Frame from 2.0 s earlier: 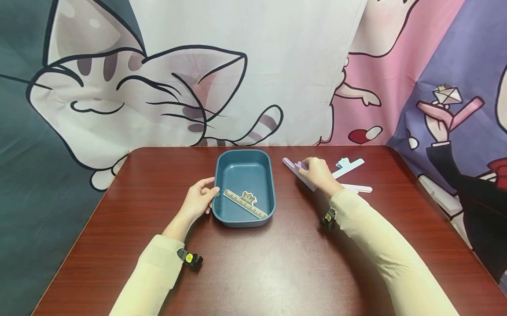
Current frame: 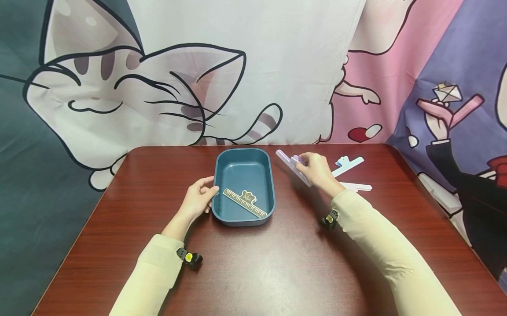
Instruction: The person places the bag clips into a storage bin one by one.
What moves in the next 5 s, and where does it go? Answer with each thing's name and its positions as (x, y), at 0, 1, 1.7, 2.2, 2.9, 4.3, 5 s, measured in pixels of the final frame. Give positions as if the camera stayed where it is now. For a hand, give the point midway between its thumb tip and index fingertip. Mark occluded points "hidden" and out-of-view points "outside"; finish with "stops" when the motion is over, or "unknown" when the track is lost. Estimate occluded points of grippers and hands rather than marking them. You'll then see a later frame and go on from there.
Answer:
lavender bag clip: (294, 167) (287, 165) (279, 166) (274, 166) (267, 168) (252, 172) (249, 174)
right hand: (298, 160) (292, 158) (286, 157) (283, 159) (274, 162) (260, 167) (257, 169)

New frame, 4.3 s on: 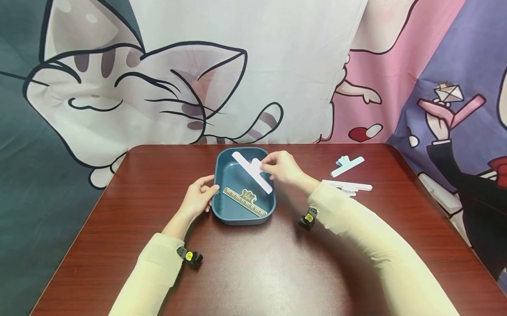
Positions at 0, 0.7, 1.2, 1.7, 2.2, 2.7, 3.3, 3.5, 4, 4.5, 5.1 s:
lavender bag clip: (253, 171) (249, 173) (248, 178) (248, 183) (246, 187) stops
right hand: (260, 167) (257, 169) (254, 174) (253, 179) (252, 184) (248, 183) (247, 185) (246, 182) (246, 178) (250, 176) (257, 176)

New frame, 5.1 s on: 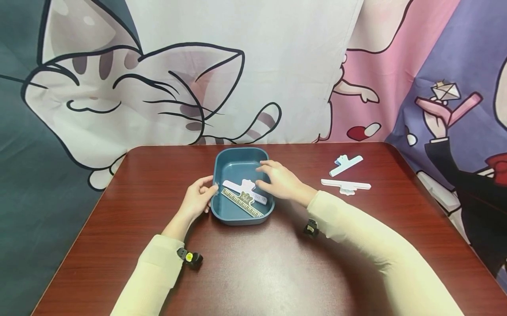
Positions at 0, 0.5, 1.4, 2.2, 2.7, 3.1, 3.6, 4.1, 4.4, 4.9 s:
right hand: (255, 176) (260, 175) (268, 176) (274, 179) (278, 181) (281, 182) (283, 184) (288, 184) (291, 184) (296, 186)

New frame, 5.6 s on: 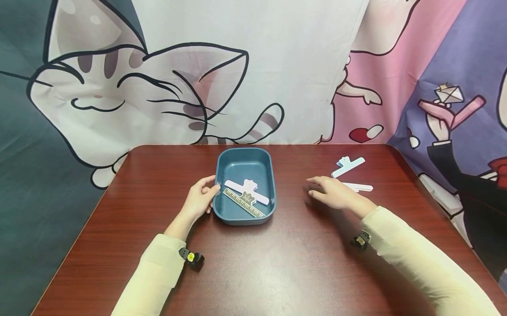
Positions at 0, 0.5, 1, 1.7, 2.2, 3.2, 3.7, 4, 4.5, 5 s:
right hand: (309, 187) (319, 187) (331, 187) (343, 188) (347, 192) (347, 192) (345, 187) stops

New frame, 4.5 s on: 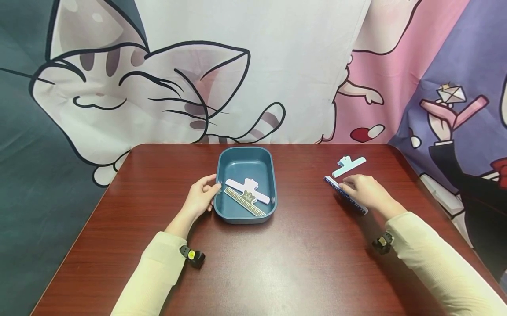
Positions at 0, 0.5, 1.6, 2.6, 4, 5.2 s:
blue piano-key clip with white back: (346, 194) (347, 195) (339, 194) (332, 191) (326, 190) (318, 188)
right hand: (344, 184) (346, 185) (342, 183) (335, 179) (330, 178) (322, 177)

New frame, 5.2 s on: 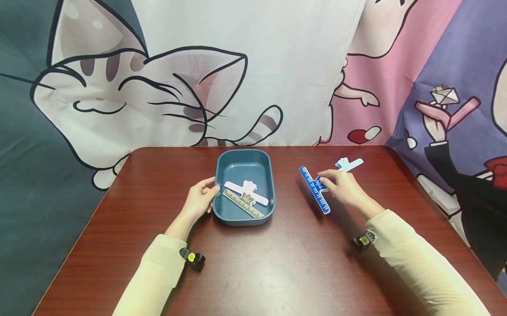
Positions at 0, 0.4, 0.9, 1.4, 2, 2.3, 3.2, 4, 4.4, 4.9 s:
blue piano-key clip with white back: (315, 189) (314, 189) (309, 189) (302, 188) (295, 186) (293, 185) (284, 182) (273, 179) (265, 180) (257, 182)
right hand: (320, 178) (318, 178) (313, 178) (306, 177) (299, 175) (295, 173) (285, 170) (274, 167) (267, 168) (259, 171)

